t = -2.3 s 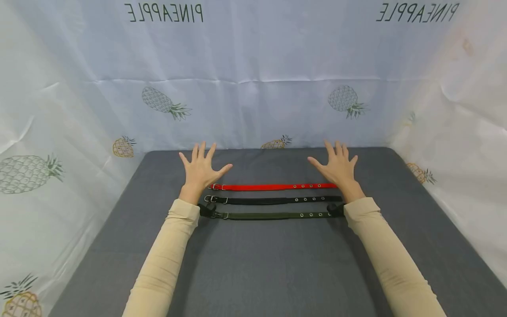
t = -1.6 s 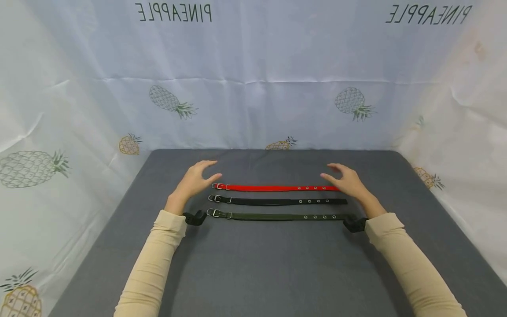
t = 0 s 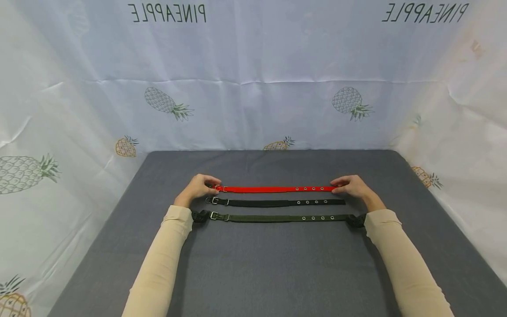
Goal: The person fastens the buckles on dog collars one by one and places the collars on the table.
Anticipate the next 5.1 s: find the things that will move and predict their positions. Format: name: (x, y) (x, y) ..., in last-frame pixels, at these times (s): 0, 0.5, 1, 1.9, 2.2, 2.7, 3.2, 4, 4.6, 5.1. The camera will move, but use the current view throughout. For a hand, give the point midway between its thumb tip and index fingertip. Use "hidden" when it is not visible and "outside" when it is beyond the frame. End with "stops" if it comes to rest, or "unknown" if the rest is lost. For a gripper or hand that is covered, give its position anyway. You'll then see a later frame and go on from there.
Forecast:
red dog collar: (274, 189) (274, 188) (274, 184) (274, 175) (275, 173) (275, 176) (276, 184) (276, 194) (277, 200) (275, 205)
left hand: (218, 189) (218, 188) (216, 182) (211, 176) (210, 175) (212, 173) (219, 171) (241, 176) (250, 178) (257, 178)
right hand: (333, 189) (333, 190) (335, 185) (338, 175) (339, 172) (337, 171) (331, 168) (310, 168) (297, 174) (285, 176)

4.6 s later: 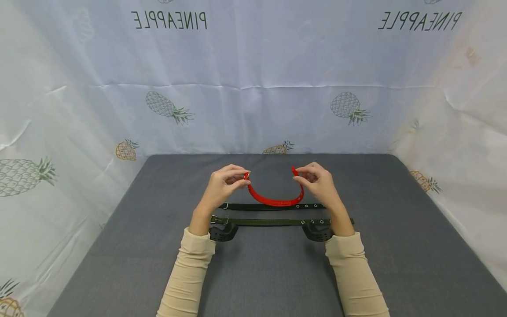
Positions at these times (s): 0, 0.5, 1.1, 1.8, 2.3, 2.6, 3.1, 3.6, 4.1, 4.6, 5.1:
red dog collar: (275, 203) (274, 208) (274, 205) (273, 206) (273, 207) (273, 208) (274, 213) stops
left hand: (249, 181) (256, 181) (261, 182) (262, 185) (263, 187) (263, 187) (268, 190) (270, 191) (269, 185) stops
right hand: (296, 177) (284, 179) (276, 183) (270, 186) (269, 187) (269, 188) (267, 185) (267, 185) (270, 185) stops

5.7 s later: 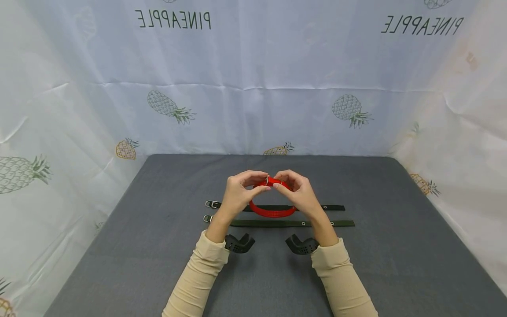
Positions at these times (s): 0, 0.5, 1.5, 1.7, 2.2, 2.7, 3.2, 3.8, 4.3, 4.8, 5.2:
left hand: (269, 184) (269, 185) (270, 183) (269, 182) (269, 183) (266, 181) (261, 178) (260, 176) (253, 171) stops

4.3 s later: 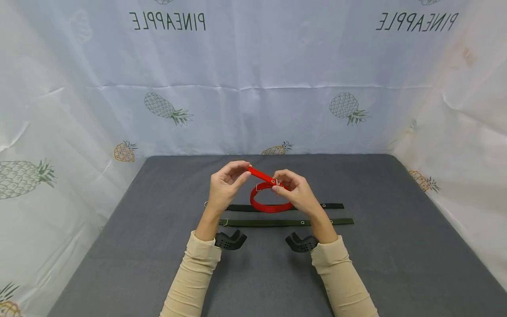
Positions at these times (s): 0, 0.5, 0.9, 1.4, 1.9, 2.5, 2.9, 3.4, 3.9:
left hand: (249, 171) (250, 171) (253, 172) (266, 182) (271, 186) (270, 187) (269, 187) (268, 185) (271, 190)
right hand: (273, 185) (273, 185) (274, 182) (274, 182) (273, 182) (273, 182) (271, 184) (272, 180) (277, 175)

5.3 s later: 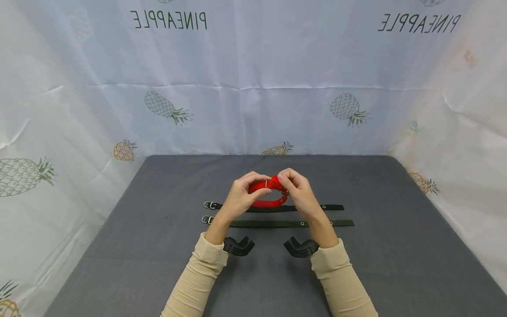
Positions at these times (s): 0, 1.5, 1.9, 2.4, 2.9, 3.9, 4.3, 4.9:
red dog collar: (268, 203) (267, 208) (268, 208) (268, 207) (263, 201) (258, 183) (248, 173) (240, 178)
left hand: (271, 189) (268, 184) (270, 186) (270, 187) (257, 179) (231, 167) stops
right hand: (279, 180) (277, 186) (278, 188) (277, 189) (280, 186) (267, 179) (257, 177) (247, 179)

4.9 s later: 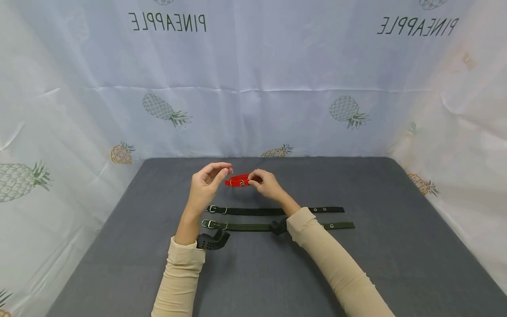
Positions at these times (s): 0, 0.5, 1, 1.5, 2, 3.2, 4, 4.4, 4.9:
left hand: (228, 169) (227, 169) (227, 169) (226, 169) (226, 170) (225, 181) (217, 200) (218, 207) (218, 212)
right hand: (247, 182) (242, 182) (239, 188) (236, 191) (236, 192) (286, 190) (328, 203) (330, 208) (332, 215)

